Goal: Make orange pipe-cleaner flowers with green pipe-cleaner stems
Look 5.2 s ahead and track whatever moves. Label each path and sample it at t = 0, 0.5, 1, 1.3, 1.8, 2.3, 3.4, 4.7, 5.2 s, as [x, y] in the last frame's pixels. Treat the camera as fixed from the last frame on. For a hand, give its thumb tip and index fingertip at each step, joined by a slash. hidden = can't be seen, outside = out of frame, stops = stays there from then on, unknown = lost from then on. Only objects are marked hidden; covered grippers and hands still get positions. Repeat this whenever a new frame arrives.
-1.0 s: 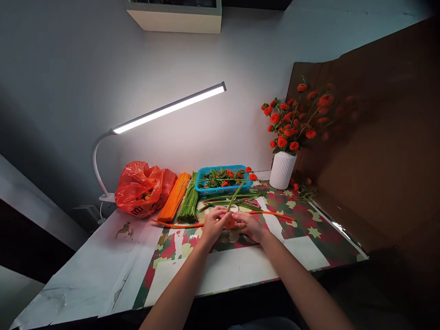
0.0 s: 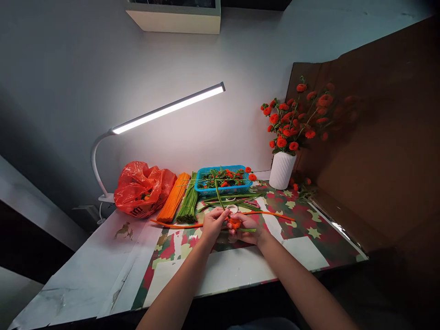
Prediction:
orange pipe-cleaner flower with green stem: [234, 224] [234, 223] [226, 211] stops
left hand: [230, 210]/[230, 219] [227, 208]/[228, 215] [217, 205]/[220, 207] [220, 205]/[221, 207] [220, 205]/[217, 203] [218, 203]/[214, 200] [224, 210]/[225, 209] [228, 211]/[228, 212] [225, 211]/[225, 205]
right hand: [229, 216]/[229, 219] [229, 217]/[230, 222] [235, 213]/[232, 213] [233, 209]/[235, 211] [233, 208]/[235, 211] [236, 205]/[239, 208] [236, 210]/[239, 212] [235, 208]/[236, 212] [234, 211]/[235, 211]

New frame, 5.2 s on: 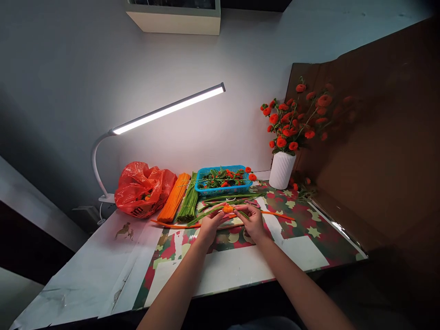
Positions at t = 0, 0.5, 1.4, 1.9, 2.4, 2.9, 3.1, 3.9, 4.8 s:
orange pipe-cleaner flower with green stem: [228, 209] [226, 208] [231, 211] [234, 223] [227, 216] [228, 216] [228, 218] [225, 222] [225, 220]
left hand: [225, 211]/[225, 205] [220, 206]/[221, 202] [225, 209]/[229, 209] [231, 220]/[233, 221] [226, 208]/[229, 210] [231, 213]/[233, 211] [230, 211]/[231, 216] [226, 210]/[223, 219] [225, 210]/[225, 218]
right hand: [234, 211]/[235, 210] [233, 213]/[234, 212] [239, 211]/[238, 208] [235, 217]/[234, 212] [230, 217]/[233, 216] [233, 215]/[233, 215] [236, 215]/[232, 208] [230, 227]/[223, 225] [226, 220]/[228, 220]

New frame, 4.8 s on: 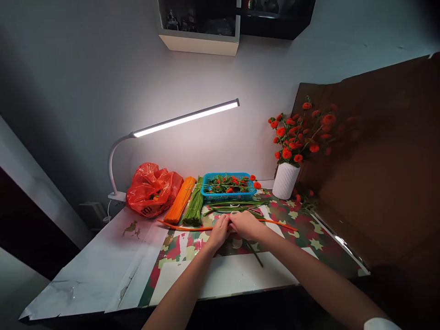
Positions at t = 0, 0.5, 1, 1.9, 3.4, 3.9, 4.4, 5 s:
left hand: [230, 215]/[229, 223] [231, 217]/[232, 223] [230, 213]/[233, 214] [239, 229]/[239, 218] [234, 221]/[234, 223] [233, 221]/[234, 224] [232, 223]/[231, 226] [231, 223]/[231, 228]
right hand: [231, 225]/[232, 226] [230, 225]/[233, 230] [231, 223]/[236, 227] stops

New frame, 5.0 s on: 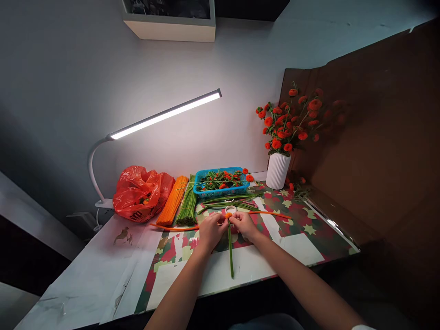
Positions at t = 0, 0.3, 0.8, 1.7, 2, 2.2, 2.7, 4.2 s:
left hand: [226, 219]/[226, 223] [227, 222]/[229, 216] [226, 224]/[229, 223] [224, 216]/[226, 215] [230, 220]/[230, 214] [233, 222]/[232, 217] [233, 222]/[233, 217] [228, 216]/[229, 216]

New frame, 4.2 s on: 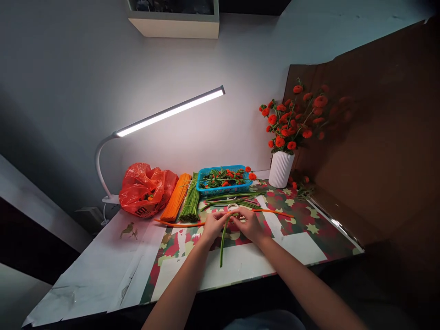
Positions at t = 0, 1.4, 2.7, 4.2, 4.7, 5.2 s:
orange pipe-cleaner flower with green stem: [228, 215] [234, 212] [239, 221] [234, 217] stops
left hand: [231, 213]/[231, 213] [235, 216]/[233, 207] [238, 221]/[238, 220] [234, 215]/[235, 213] [237, 218]/[236, 212] [234, 213]/[232, 209]
right hand: [233, 217]/[231, 216] [239, 207]/[240, 207] [240, 220]/[239, 213] [236, 216]/[238, 215] stops

